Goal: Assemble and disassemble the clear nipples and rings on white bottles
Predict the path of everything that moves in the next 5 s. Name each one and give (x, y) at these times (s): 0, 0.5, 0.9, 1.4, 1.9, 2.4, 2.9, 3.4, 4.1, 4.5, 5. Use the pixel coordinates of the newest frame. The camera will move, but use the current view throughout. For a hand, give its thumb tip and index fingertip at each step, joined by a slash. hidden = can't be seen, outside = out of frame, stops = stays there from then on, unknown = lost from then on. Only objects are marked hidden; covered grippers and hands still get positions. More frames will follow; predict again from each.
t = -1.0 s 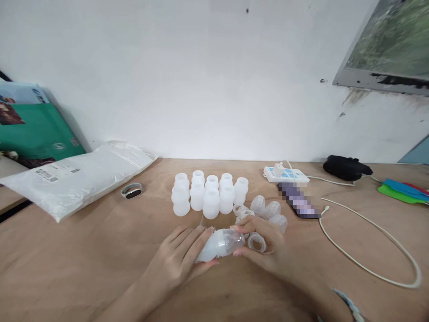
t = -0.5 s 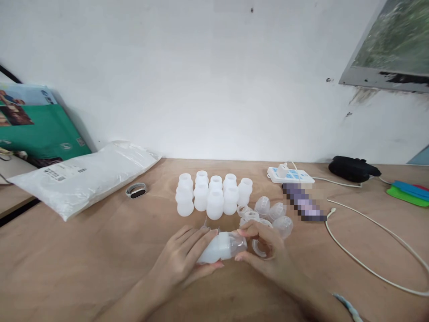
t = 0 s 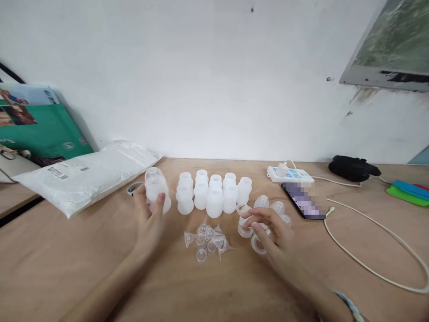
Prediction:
white baby bottle: (158, 195) (174, 197) (178, 199) stops
clear dome bottle cap: (153, 177) (171, 182) (177, 183) stops
clear screw ring: (244, 210) (244, 210) (244, 210) (245, 213) (243, 220) (239, 226) (225, 240) (221, 238) (223, 250) (218, 249) (219, 250)
clear silicone nipple: (190, 239) (190, 239) (190, 239) (190, 238) (197, 236) (206, 233) (223, 240) (223, 240) (229, 248) (229, 250) (230, 253)
left hand: (162, 194)/(152, 185) (175, 194)/(176, 186) (172, 198)/(170, 188) (197, 239)/(196, 234) unknown
right hand: (253, 223)/(249, 215) (252, 221)/(247, 218) (251, 215)/(246, 210) (254, 216)/(249, 217) (244, 227)/(242, 219) (238, 238)/(240, 219) (224, 253)/(221, 228) (235, 243)/(224, 241) (239, 250)/(239, 257) (243, 249)/(246, 262) (244, 253)/(243, 261)

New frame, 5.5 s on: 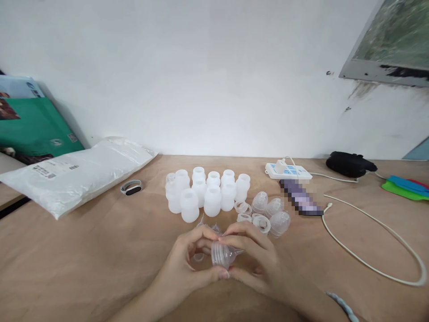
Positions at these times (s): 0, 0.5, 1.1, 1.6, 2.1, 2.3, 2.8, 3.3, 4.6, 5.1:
clear screw ring: (219, 254) (216, 249) (228, 246) (232, 238) (229, 246) (227, 252) (226, 248) (227, 251) (228, 259) (228, 259)
clear silicone nipple: (232, 255) (228, 250) (239, 247) (243, 238) (239, 247) (238, 247) (236, 247) (237, 250) (239, 262) (239, 260)
white baby bottle: (189, 207) (189, 207) (189, 207) (193, 223) (208, 249) (210, 255) (212, 252) (213, 255) (215, 264) (221, 261)
left hand: (230, 272)/(222, 247) (228, 264)/(221, 245) (192, 213)/(188, 197) (194, 226)/(198, 220) (211, 251)/(217, 231) (203, 249)/(219, 233) (207, 246)/(219, 231) (205, 245)/(219, 231) (209, 247)/(222, 241) (207, 242)/(220, 238)
right hand: (227, 267)/(221, 244) (231, 260)/(228, 247) (230, 257)/(226, 235) (236, 246)/(230, 223) (241, 246)/(225, 240) (234, 252)/(221, 244) (224, 258)/(223, 224) (228, 256)/(224, 228) (220, 263)/(237, 265) (222, 255)/(239, 266)

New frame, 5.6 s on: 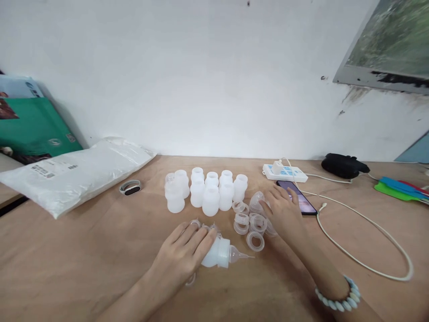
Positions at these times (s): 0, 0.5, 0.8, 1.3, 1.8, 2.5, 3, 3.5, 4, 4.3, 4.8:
clear screw ring: (225, 253) (220, 244) (213, 232) (214, 239) (212, 240) (174, 194) (147, 185) (164, 182) stops
clear silicone nipple: (235, 255) (231, 244) (224, 229) (226, 239) (223, 240) hidden hidden hidden hidden hidden hidden
white baby bottle: (210, 254) (207, 246) (200, 235) (201, 242) (200, 242) (176, 207) (153, 194) (165, 192) stops
clear dome bottle cap: (267, 201) (261, 190) (247, 220) (228, 238) (224, 240) (172, 185) (142, 177) (163, 174) stops
left hand: (199, 238)/(215, 232) (197, 236)/(211, 228) (196, 234)/(204, 223) (195, 238)/(205, 230) (200, 236)/(204, 231) (180, 205)/(176, 192) (156, 191)/(149, 184) (165, 193)/(167, 186) (159, 194)/(158, 185) (198, 237)/(188, 237) (187, 287)/(194, 288)
right hand: (262, 198)/(261, 192) (265, 195)/(267, 188) (253, 226)/(257, 216) (231, 250)/(226, 232) (227, 252)/(222, 232) (237, 230)/(230, 227) (237, 230)/(231, 228) (238, 229)/(232, 228) (244, 216)/(241, 216) (244, 220)/(242, 222) (241, 221)/(237, 222)

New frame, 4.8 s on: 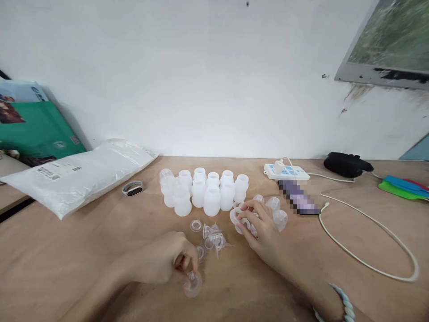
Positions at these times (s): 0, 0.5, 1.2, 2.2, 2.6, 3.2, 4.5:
clear screw ring: (238, 216) (234, 227) (220, 238) (217, 254) (216, 256) (214, 250) (231, 232)
clear silicone nipple: (192, 283) (206, 233) (218, 238) (223, 255) (225, 253) (226, 249) (239, 234)
left hand: (189, 286)/(196, 287) (208, 232)/(205, 228) (221, 247)/(224, 238) (228, 275)/(219, 247) (225, 274)/(213, 252) (225, 269)/(218, 247) (207, 210)/(214, 208)
right hand: (242, 221)/(238, 222) (239, 237)/(235, 235) (226, 249)/(221, 239) (236, 252)/(227, 259) (238, 248)/(234, 256) (232, 254)/(226, 239) (234, 245)/(229, 225)

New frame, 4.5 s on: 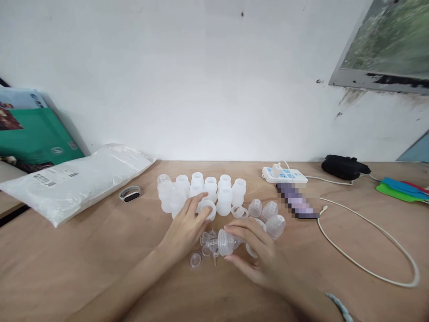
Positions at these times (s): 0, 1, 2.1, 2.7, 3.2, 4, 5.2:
clear silicone nipple: (235, 241) (236, 236) (237, 239) (237, 240) (238, 240) (237, 239) (243, 246)
white baby bottle: (206, 210) (204, 243) (216, 246) (216, 247) (216, 247) (215, 246) (220, 252)
left hand: (204, 216)/(211, 214) (212, 257)/(218, 228) (208, 247)/(227, 233) (208, 247)/(223, 235) (212, 250)/(223, 233) (209, 249)/(225, 234) (208, 253)/(225, 238)
right hand: (231, 253)/(225, 233) (233, 244)/(225, 225) (234, 235)/(228, 214) (230, 244)/(227, 222) (227, 254)/(224, 231) (227, 255)/(225, 233) (227, 255)/(234, 247)

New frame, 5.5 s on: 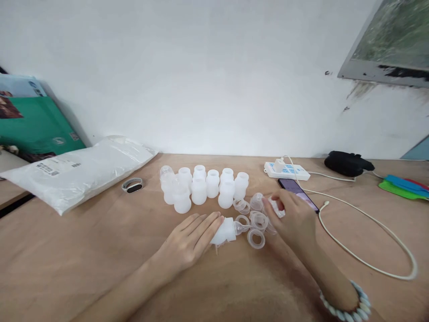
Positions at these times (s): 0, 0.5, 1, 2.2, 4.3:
clear screw ring: (229, 229) (229, 228) (233, 232) (232, 226) (170, 173)
white baby bottle: (217, 233) (216, 232) (221, 236) (215, 240) (172, 181)
clear dome bottle cap: (276, 212) (272, 207) (244, 228) (240, 220) (169, 167)
left hand: (208, 233)/(226, 218) (211, 234)/(225, 217) (216, 241)/(229, 220) (227, 252)/(225, 222) (157, 181)/(161, 172)
right hand: (266, 199)/(271, 204) (278, 199)/(280, 200) (249, 219)/(249, 223) (235, 238)/(239, 205) (238, 228)/(230, 215)

